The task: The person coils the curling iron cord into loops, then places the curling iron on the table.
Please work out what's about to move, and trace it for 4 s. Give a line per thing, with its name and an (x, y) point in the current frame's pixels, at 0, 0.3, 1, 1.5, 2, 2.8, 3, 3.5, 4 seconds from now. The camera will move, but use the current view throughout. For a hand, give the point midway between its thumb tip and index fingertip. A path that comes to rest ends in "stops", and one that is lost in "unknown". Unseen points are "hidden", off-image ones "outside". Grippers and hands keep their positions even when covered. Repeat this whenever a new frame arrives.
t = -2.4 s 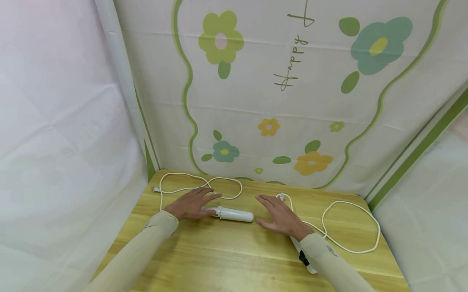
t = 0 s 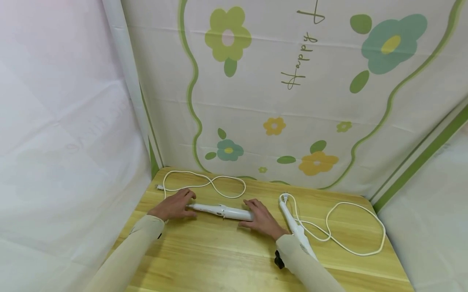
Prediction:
white curling iron with power cord: (223, 211) (223, 211) (221, 211) (221, 212) (221, 213) (227, 216) (229, 216) (232, 217) (239, 218)
right hand: (241, 215) (238, 216) (237, 217) (237, 219) (236, 220) (242, 223) (244, 224) (246, 224) (253, 224)

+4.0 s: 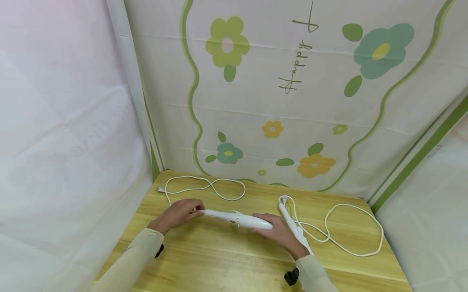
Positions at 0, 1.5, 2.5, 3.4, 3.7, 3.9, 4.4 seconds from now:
white curling iron with power cord: (238, 219) (263, 218) (287, 217) (281, 230) (279, 234) (277, 235) (279, 228)
left hand: (201, 216) (223, 211) (219, 209) (236, 214) (240, 206) (240, 203) (241, 210)
right hand: (253, 225) (282, 226) (309, 226) (300, 236) (299, 239) (298, 240) (299, 234)

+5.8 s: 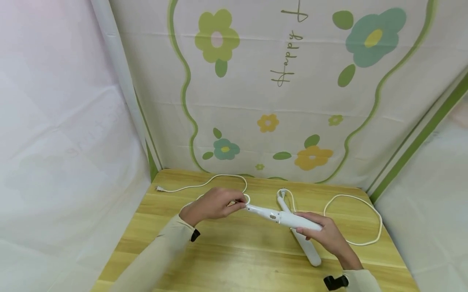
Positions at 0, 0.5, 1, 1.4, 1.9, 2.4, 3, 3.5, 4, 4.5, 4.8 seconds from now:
white curling iron with power cord: (280, 217) (279, 227) (284, 208) (283, 205) (282, 214) (279, 222) (279, 223) (280, 211) (279, 207) (280, 210) (277, 215)
left hand: (245, 211) (242, 197) (251, 208) (245, 209) (243, 206) (243, 202) (243, 205) (245, 208) (243, 214) stops

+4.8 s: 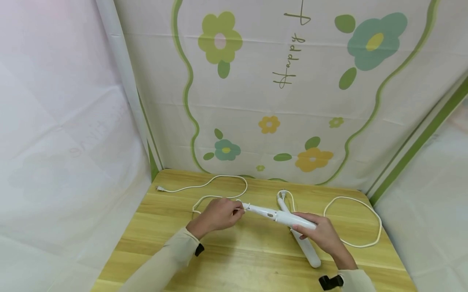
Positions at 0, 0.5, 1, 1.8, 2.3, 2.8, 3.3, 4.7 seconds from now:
white curling iron with power cord: (277, 216) (276, 226) (278, 229) (280, 214) (279, 211) (280, 211) (279, 214) (282, 219)

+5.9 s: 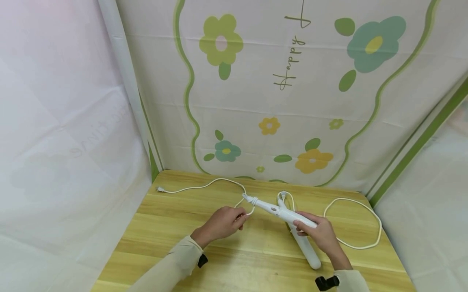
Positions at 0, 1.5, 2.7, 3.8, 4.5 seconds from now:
white curling iron with power cord: (280, 213) (279, 226) (278, 211) (269, 221) (270, 232)
left hand: (248, 222) (244, 213) (245, 223) (241, 211) (242, 209)
right hand: (297, 219) (298, 229) (296, 218) (286, 227) (291, 233)

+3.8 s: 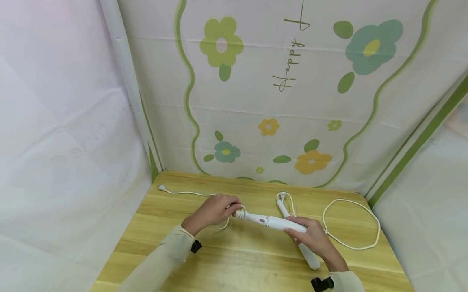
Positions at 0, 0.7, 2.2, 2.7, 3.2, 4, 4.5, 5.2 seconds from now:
white curling iron with power cord: (268, 221) (270, 232) (276, 208) (274, 212) (274, 210) (270, 231) (276, 227) (276, 212)
left hand: (241, 211) (241, 209) (244, 223) (248, 218) (245, 217) (243, 208) (245, 213) (250, 220)
right hand: (286, 227) (290, 233) (296, 215) (291, 219) (290, 218) (290, 233) (295, 228) (297, 218)

